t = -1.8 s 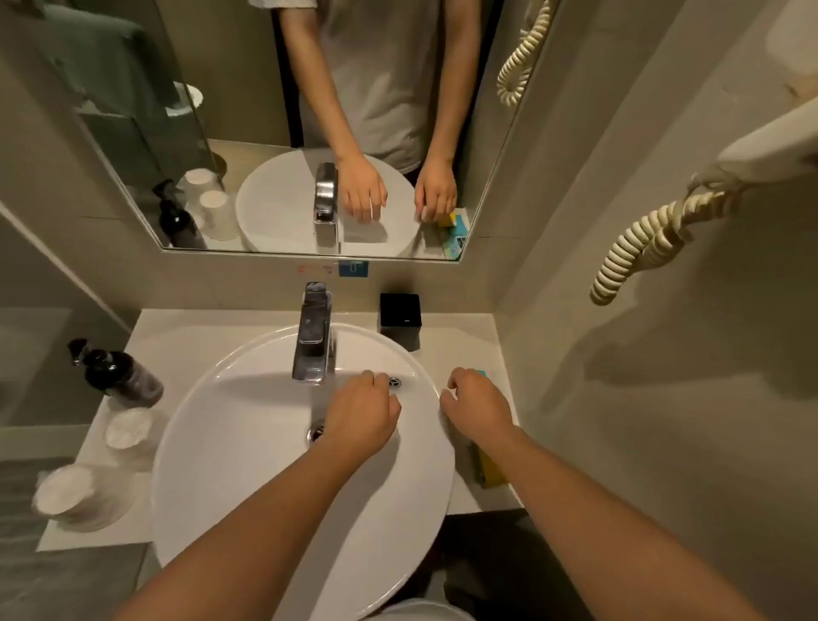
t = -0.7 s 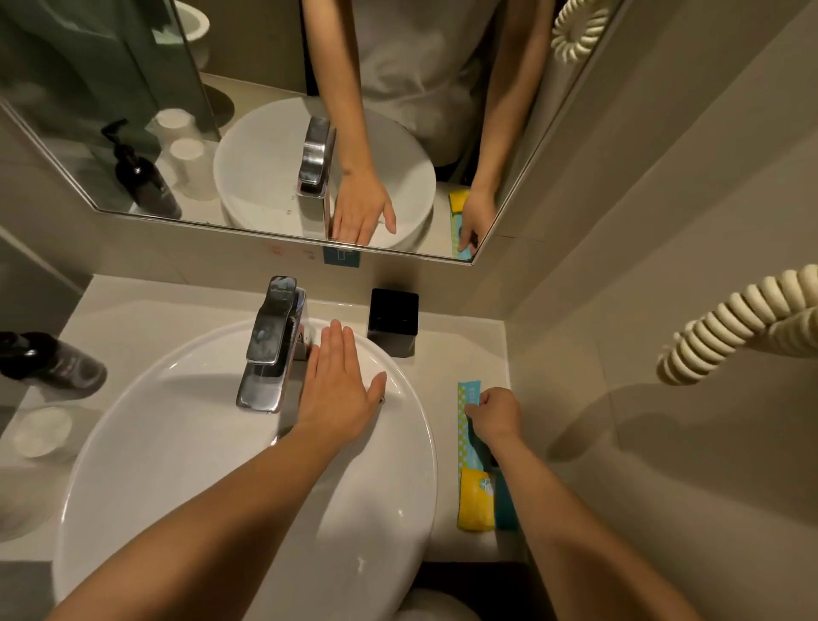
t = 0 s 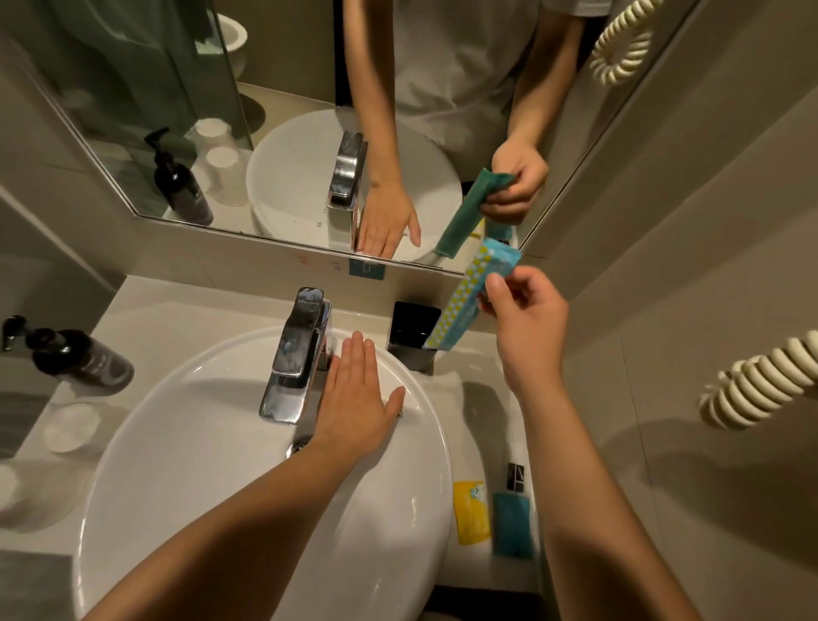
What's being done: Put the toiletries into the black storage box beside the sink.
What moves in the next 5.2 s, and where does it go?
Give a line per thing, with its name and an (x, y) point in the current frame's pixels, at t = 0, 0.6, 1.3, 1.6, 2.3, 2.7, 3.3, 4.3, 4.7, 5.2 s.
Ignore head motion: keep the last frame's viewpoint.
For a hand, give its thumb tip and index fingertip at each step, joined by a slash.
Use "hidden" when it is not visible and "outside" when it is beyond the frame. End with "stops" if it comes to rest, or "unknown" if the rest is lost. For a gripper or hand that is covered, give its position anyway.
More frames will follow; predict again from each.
long blue packet with yellow dots: (469, 296) (410, 294) stops
translucent white packet with black label: (515, 475) hidden hidden hidden (498, 440) (512, 359) (490, 335) (428, 307) stops
small blue packet: (513, 525) (513, 525) (513, 525) (513, 525) (506, 511) (490, 395) (456, 406) (456, 406) (456, 406) (452, 399)
right hand: (492, 277)/(491, 280) (424, 281)/(422, 286) (473, 347)/(477, 347) (494, 441)/(514, 450) (508, 430)/(506, 447) (520, 339)/(517, 349) (505, 315)/(503, 325) (439, 299)/(436, 303) (458, 324)/(459, 313) (443, 408)/(456, 393)

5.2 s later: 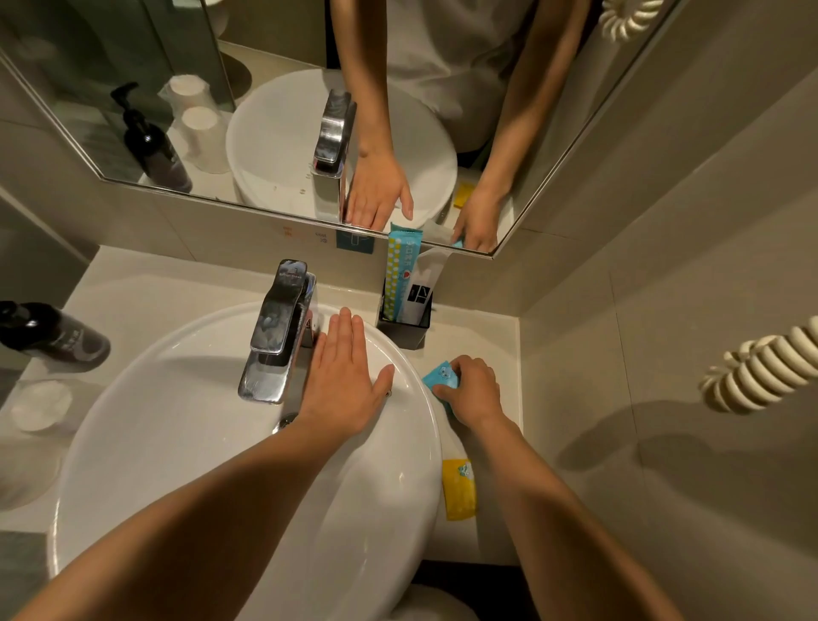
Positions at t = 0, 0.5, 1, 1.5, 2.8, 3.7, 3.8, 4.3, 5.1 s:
small blue packet: (442, 378) (453, 335) (412, 292) (407, 309) stops
small yellow packet: (459, 488) (459, 488) (459, 488) (459, 488) (459, 488) (461, 364) (455, 332) (411, 303) (400, 318)
right hand: (433, 386)/(447, 372) (478, 322)/(466, 333) (438, 283)/(431, 284) (427, 303)/(423, 298) (462, 432)/(479, 431) (484, 350)/(475, 354) (479, 318)/(470, 323) (434, 290)/(428, 294) (420, 306)/(422, 313)

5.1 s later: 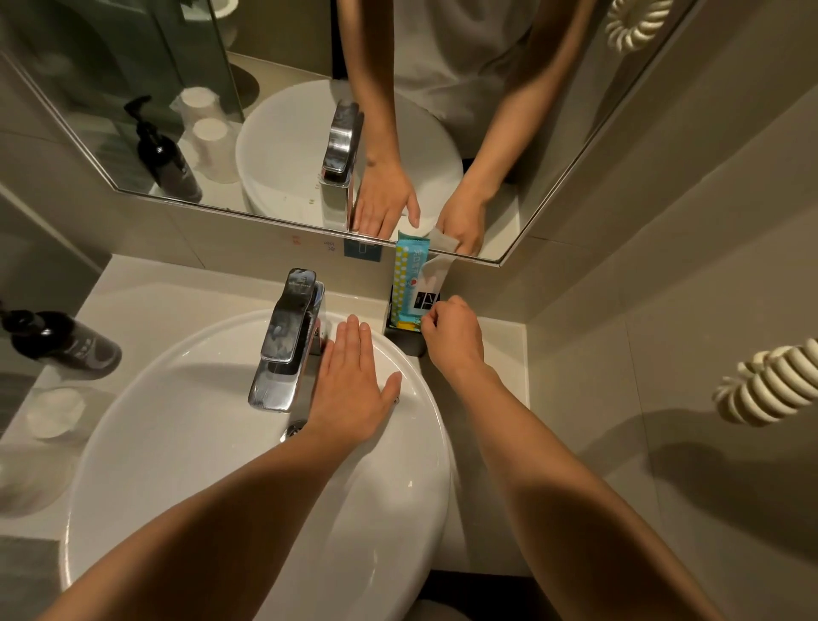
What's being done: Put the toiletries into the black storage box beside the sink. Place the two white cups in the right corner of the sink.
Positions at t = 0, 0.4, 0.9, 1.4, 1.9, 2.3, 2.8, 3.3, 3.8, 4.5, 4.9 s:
white wrapped cup: (26, 479) (26, 479) (26, 479) (26, 479) (26, 479) (26, 479) (26, 479) (19, 459) (23, 461) outside (224, 565)
left hand: (398, 370)/(361, 321) (399, 369)/(362, 321) (389, 425)/(372, 362) (307, 498)/(294, 422) (196, 517)/(160, 448) (89, 559)/(16, 505) outside outside outside outside outside/(187, 557)
right hand: (427, 313)/(429, 320) (435, 327)/(439, 324) (408, 426)/(443, 372) (339, 505)/(381, 428) (231, 517)/(254, 430) (126, 541)/(131, 445) (23, 503)/(11, 447) outside outside outside outside/(191, 557)

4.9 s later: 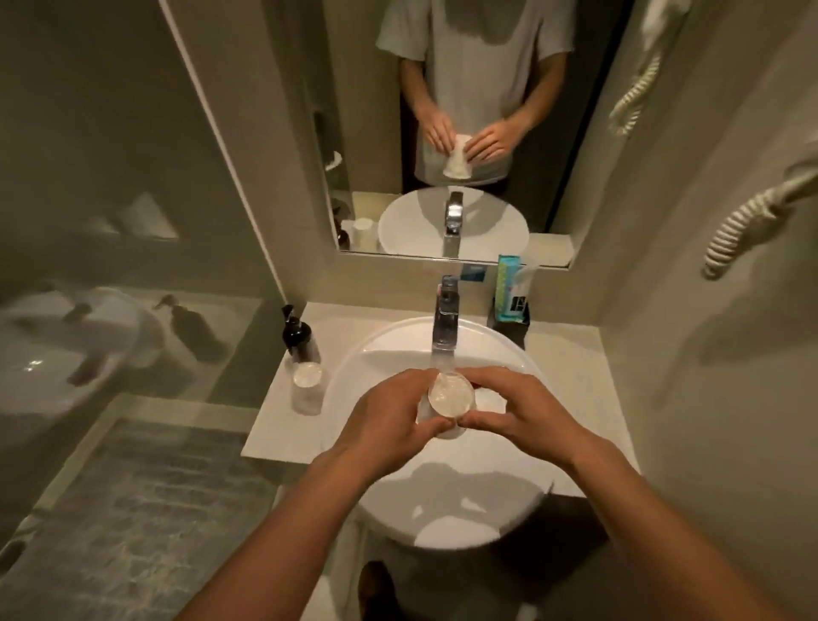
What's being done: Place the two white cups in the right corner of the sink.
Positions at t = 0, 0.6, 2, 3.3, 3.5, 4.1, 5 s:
white wrapped cup: (450, 399) (600, 361) (578, 327) (572, 332) stops
left hand: (455, 418)/(447, 368) (601, 374)/(598, 333) (579, 331)/(576, 317) (573, 364)/(569, 320) (549, 399)/(540, 349) (395, 425)/(366, 383) (318, 370)/(300, 368)
right hand: (454, 416)/(448, 369) (606, 382)/(607, 341) (580, 334)/(581, 316) (577, 363)/(594, 328) (559, 398)/(572, 356) (431, 427)/(433, 381) (323, 378)/(315, 354)

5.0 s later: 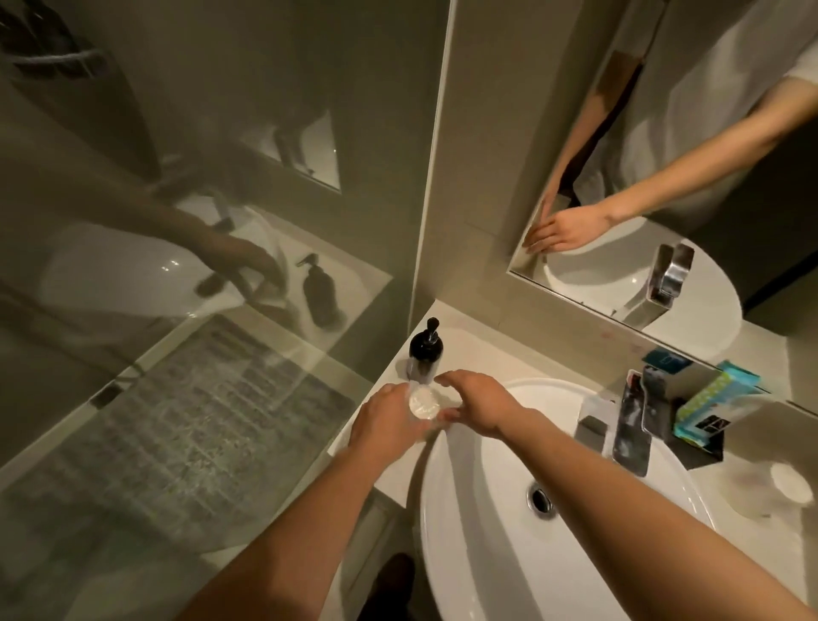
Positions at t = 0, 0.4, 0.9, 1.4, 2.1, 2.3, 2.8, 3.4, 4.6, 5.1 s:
white wrapped cup: (424, 405) (424, 405) (418, 403) (442, 388) (654, 585) outside outside (815, 551) (784, 536) (778, 538)
left hand: (449, 421)/(419, 393) (440, 417)/(421, 388) (428, 417)/(415, 385) (446, 409)/(442, 367) outside/(693, 585) outside outside outside (796, 559)/(783, 518) (758, 537)/(753, 505)
right hand: (441, 417)/(438, 380) (432, 417)/(427, 390) (421, 417)/(415, 388) (450, 411)/(446, 371) outside/(677, 574) outside outside outside (787, 552)/(794, 527) (807, 573)/outside

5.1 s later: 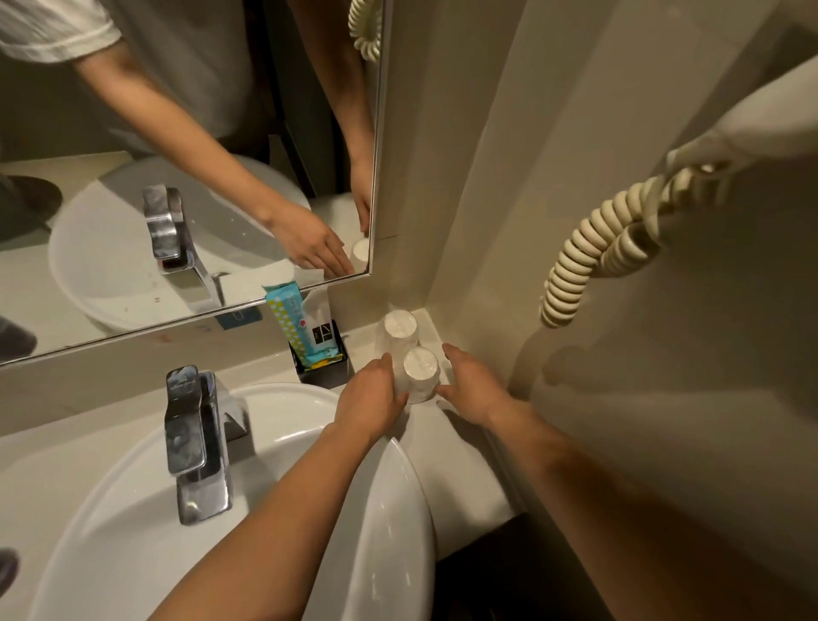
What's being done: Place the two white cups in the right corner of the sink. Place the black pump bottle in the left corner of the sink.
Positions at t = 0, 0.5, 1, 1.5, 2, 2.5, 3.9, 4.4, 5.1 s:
black pump bottle: (8, 567) (8, 567) (8, 567) (8, 567) (8, 567) (8, 567) outside outside (87, 406)
left hand: (403, 391)/(390, 368) (408, 441)/(384, 387) (378, 607)/(334, 523) outside outside outside outside outside (57, 448)/(52, 406)
right hand: (438, 388)/(446, 345) (430, 433)/(445, 373) (386, 613)/(399, 492) outside/(236, 570) outside outside outside outside (69, 429)/(67, 391)

